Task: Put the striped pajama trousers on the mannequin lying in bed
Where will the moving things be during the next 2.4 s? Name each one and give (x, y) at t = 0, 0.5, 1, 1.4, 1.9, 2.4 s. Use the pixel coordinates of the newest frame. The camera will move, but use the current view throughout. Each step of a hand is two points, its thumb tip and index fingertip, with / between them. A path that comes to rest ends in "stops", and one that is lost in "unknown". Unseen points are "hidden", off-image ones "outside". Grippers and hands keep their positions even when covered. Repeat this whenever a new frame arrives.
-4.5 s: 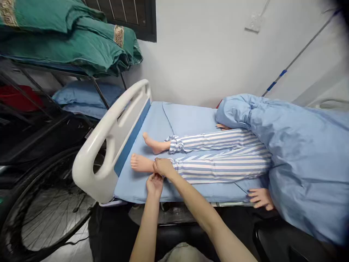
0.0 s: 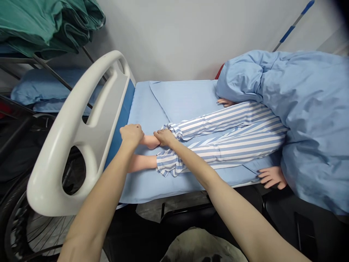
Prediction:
full-body mannequin: (143, 162) (143, 162) (142, 162) (137, 162) (137, 157) (136, 157)
right hand: (161, 141)/(157, 135) (159, 140)/(156, 135) (157, 143)/(159, 137) (155, 170)/(155, 155) unknown

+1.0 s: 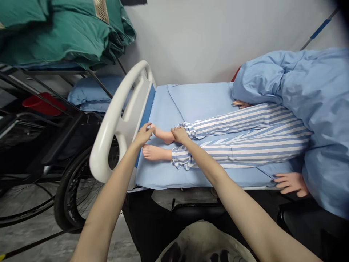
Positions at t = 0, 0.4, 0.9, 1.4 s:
left hand: (154, 128)/(152, 124) (149, 149)/(150, 144) (149, 139)/(146, 142) (146, 139)/(143, 141)
right hand: (172, 139)/(174, 134) (170, 161)/(170, 149) unknown

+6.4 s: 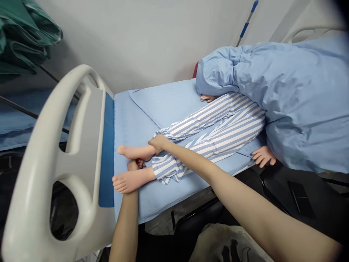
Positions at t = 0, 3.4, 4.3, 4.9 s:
blue and white striped pajama trousers: (212, 135) (223, 134) (219, 137) (220, 134)
left hand: (140, 162)/(139, 166) (143, 189)/(145, 196) (158, 184)/(159, 184) (148, 185)/(144, 179)
right hand: (156, 152)/(154, 147) (161, 180)/(157, 167) (163, 181)/(158, 167) (161, 181)/(156, 167)

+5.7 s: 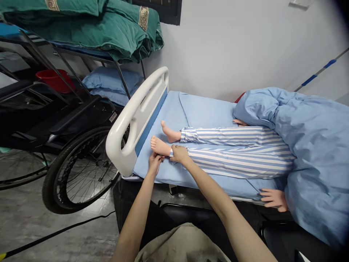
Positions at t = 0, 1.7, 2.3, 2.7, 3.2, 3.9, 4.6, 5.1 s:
blue and white striped pajama trousers: (236, 152) (235, 151) (234, 152) (229, 151) (229, 150) (226, 152) (224, 153) (222, 153)
left hand: (162, 156)/(160, 151) (155, 155)/(155, 155) (153, 154)/(153, 155) (165, 162)/(163, 159) (180, 160)/(177, 162) (163, 161)/(160, 158) (185, 139)/(186, 130) (181, 136)/(181, 132)
right hand: (171, 159)/(173, 149) (177, 132)/(176, 133) (182, 140)/(183, 136) (177, 155)/(181, 150) (178, 155)/(181, 150) (176, 154)/(181, 150) (201, 141)/(204, 138) (199, 145)/(200, 143)

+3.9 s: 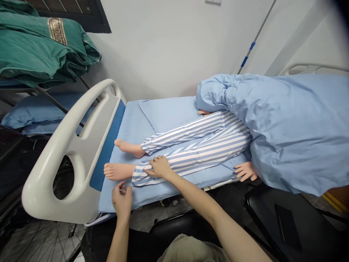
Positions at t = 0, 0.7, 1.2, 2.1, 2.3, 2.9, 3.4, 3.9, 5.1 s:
blue and white striped pajama trousers: (197, 146) (198, 146) (196, 147) (198, 146) (199, 144) (202, 137) stops
left hand: (131, 185)/(127, 182) (153, 149)/(152, 139) (148, 148)/(147, 143) (151, 144)/(149, 137) (151, 148)/(149, 138) (154, 129)/(153, 131) (159, 123)/(157, 125) (164, 120)/(162, 123) (181, 117)/(178, 121)
right hand: (145, 170)/(152, 163) (169, 145)/(171, 141) (168, 150)/(169, 147) (166, 152)/(167, 153) (161, 133)/(164, 136) (159, 121)/(165, 123) (173, 117)/(178, 118) (185, 116)/(188, 117) unknown

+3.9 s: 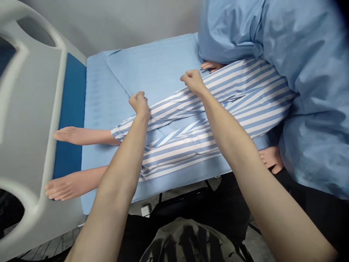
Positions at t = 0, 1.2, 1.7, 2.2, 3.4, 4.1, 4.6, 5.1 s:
left hand: (141, 88)/(139, 94) (172, 80)/(167, 88) (170, 83)/(164, 87) (131, 118)/(129, 120) (165, 91)/(162, 94) (180, 86)/(175, 91) (191, 83)/(186, 89) (185, 82)/(180, 88)

